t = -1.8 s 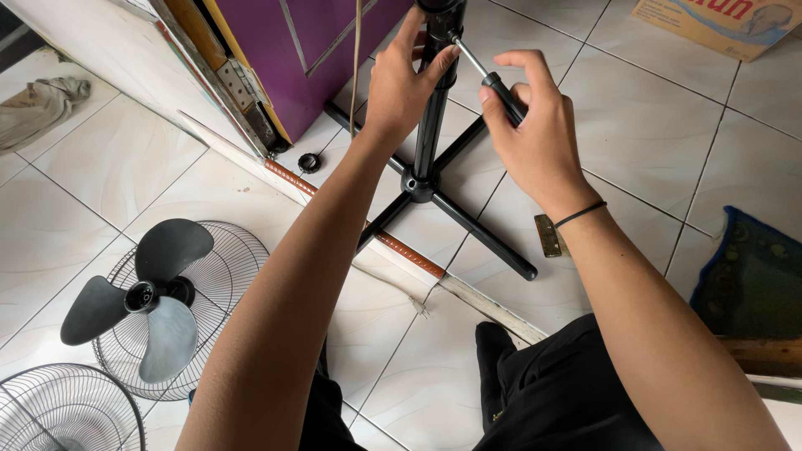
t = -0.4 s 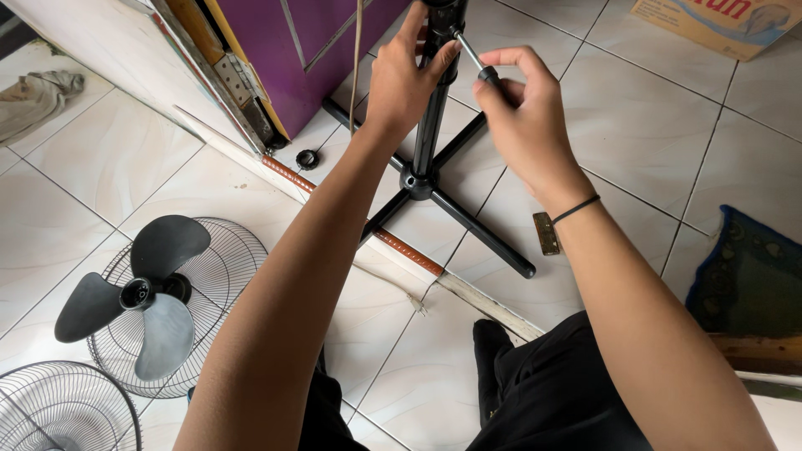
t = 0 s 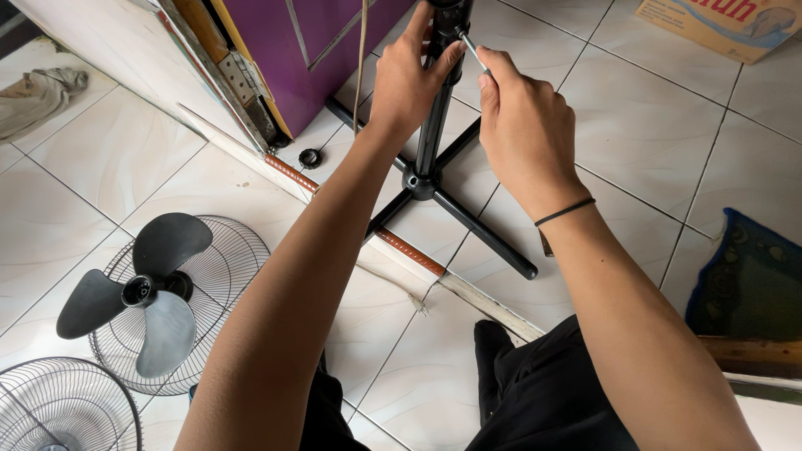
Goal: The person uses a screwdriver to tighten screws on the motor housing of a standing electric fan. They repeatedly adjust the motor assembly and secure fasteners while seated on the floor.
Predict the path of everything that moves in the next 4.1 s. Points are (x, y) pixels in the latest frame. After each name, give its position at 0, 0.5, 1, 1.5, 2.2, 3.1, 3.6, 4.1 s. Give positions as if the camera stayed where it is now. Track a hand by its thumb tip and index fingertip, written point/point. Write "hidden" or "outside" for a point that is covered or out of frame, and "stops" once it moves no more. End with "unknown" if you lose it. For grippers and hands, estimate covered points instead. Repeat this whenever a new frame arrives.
black-handled screwdriver: (486, 71) (493, 75) (484, 72) (484, 68) (489, 71) (489, 77) (483, 82) (488, 97)
left hand: (467, 44)/outside (463, 48)/(438, 4) (461, 46)/(440, 10) (459, 45)/(441, 11) (466, 43)/outside (463, 46)/(442, 7) (463, 48)/(439, 17) (469, 51)/(440, 24)
right hand: (483, 77)/(483, 51) (484, 78)/(485, 46) (478, 70)/(472, 45) (479, 59)/(468, 36) (494, 64)/(496, 60) (479, 77)/(483, 53) (495, 64)/(470, 65) (492, 87)/(480, 96)

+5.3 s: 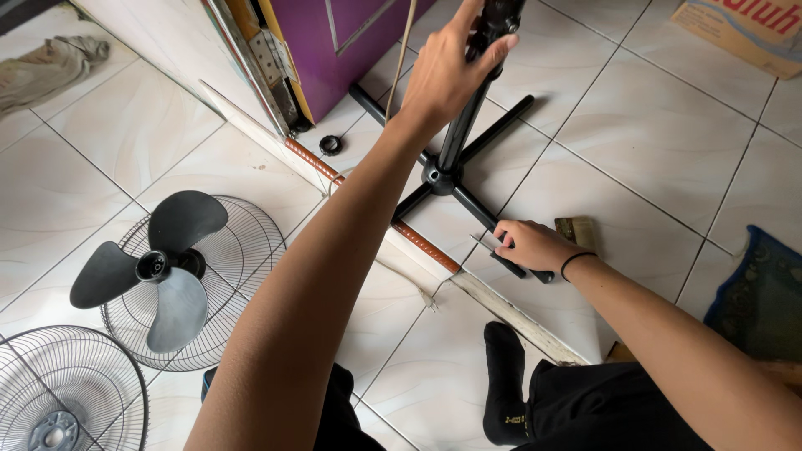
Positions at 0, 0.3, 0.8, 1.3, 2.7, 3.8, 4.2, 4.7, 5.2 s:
black standing fan with motor housing and cross base: (485, 60) (483, 52) (479, 54) (472, 58) (463, 71) (475, 53) (480, 52) (482, 44) (484, 43)
left hand: (517, 44)/(490, 3) (507, 2)/outside outside outside outside outside outside outside outside
right hand: (498, 252)/(500, 238) (482, 206)/(482, 197) (466, 180)/(467, 171) (482, 187)/(484, 180) (488, 195)/(491, 186) outside outside outside outside

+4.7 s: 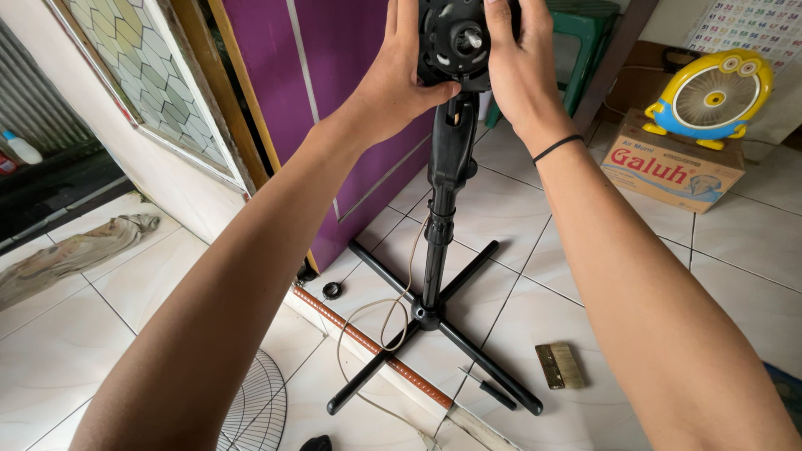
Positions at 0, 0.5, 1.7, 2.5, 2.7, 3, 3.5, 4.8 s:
black standing fan with motor housing and cross base: (440, 228) (440, 229) (438, 245) stops
left hand: (456, 91)/outside (456, 98)/(421, 1) (383, 186)/(372, 143) (267, 252)/(273, 236) (256, 260)/(262, 247) (255, 269)/(259, 260) (270, 278)/(273, 272) (279, 287)/(285, 284)
right hand: outside (494, 19)/(489, 21) (490, 160)/(502, 138) (358, 263)/(354, 260) (328, 279)/(324, 272) (303, 291)/(298, 283) (306, 278)/(298, 272) (302, 282)/(298, 277)

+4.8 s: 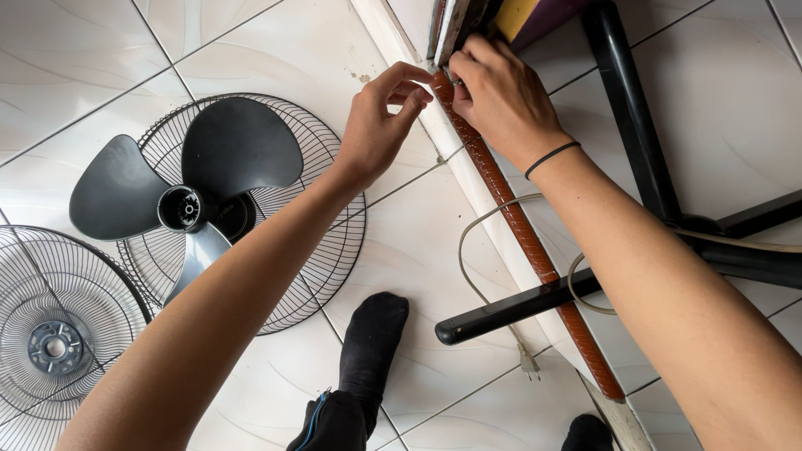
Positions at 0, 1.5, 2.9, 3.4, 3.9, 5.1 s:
small silver screw: hidden (508, 133) (620, 321) (605, 310) (598, 305) hidden
left hand: (425, 91)/(432, 84) (504, 194)/(508, 187) unknown
right hand: (460, 91)/(459, 80) (496, 137)/(504, 126) (611, 320)/(630, 320) (592, 308)/(609, 308) (595, 303)/(605, 301) outside

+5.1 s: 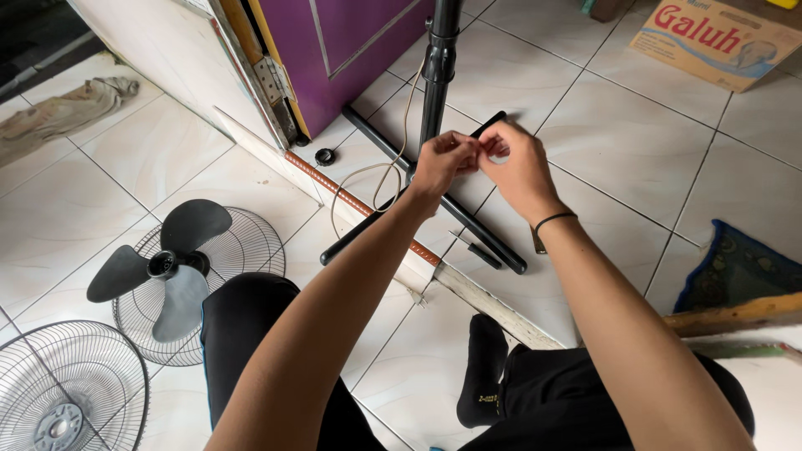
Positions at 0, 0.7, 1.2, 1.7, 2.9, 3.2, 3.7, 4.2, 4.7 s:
black-handled screwdriver: (476, 251) (476, 251) (476, 251) (471, 240) (438, 92) (442, 83) (441, 92) (444, 103) (471, 33)
small silver screw: (477, 147) (438, 105) (416, 110) (421, 100) (407, 69) (412, 69) (412, 71) (417, 79) (435, 11)
left hand: (473, 141)/(476, 147) (430, 106)/(437, 111) (409, 105)/(413, 110) (412, 100)/(418, 98) (397, 71)/(406, 72) (402, 70)/(411, 74) (407, 75)/(414, 84) (414, 83)/(421, 92) (432, 10)/(427, 1)
right hand: (477, 152)/(480, 145) (443, 110)/(443, 105) (454, 197)/(458, 195) (469, 238)/(464, 237) (435, 99)/(437, 99) (437, 97)/(430, 67) (439, 108)/(428, 78) (435, 112)/(422, 71) (463, 53)/(450, 4)

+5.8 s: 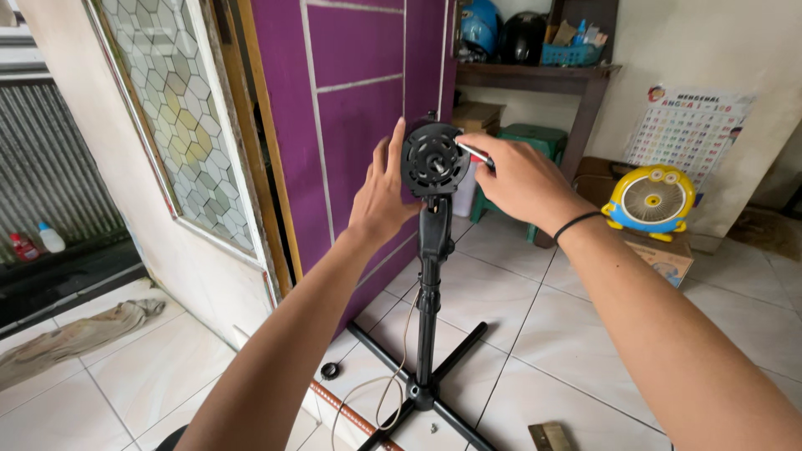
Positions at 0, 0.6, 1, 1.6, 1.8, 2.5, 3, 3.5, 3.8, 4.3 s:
black-handled screwdriver: (487, 160) (470, 153) (465, 150) (462, 148) (463, 149) (471, 150) stops
small silver screw: (457, 143) (443, 141) (439, 138) (437, 138) (439, 140) (449, 142) stops
left hand: (423, 211)/(399, 120) (422, 204)/(413, 115) (423, 203)/(413, 118) (424, 204)/(414, 119) (424, 204)/(414, 117) stops
right hand: (479, 166)/(460, 138) (470, 162)/(448, 139) (466, 159)/(445, 138) (468, 159)/(443, 138) (467, 157)/(443, 137) (475, 159)/(454, 140) (474, 157)/(453, 138) (474, 156)/(452, 137) (469, 155)/(450, 136) (465, 163)/(471, 125)

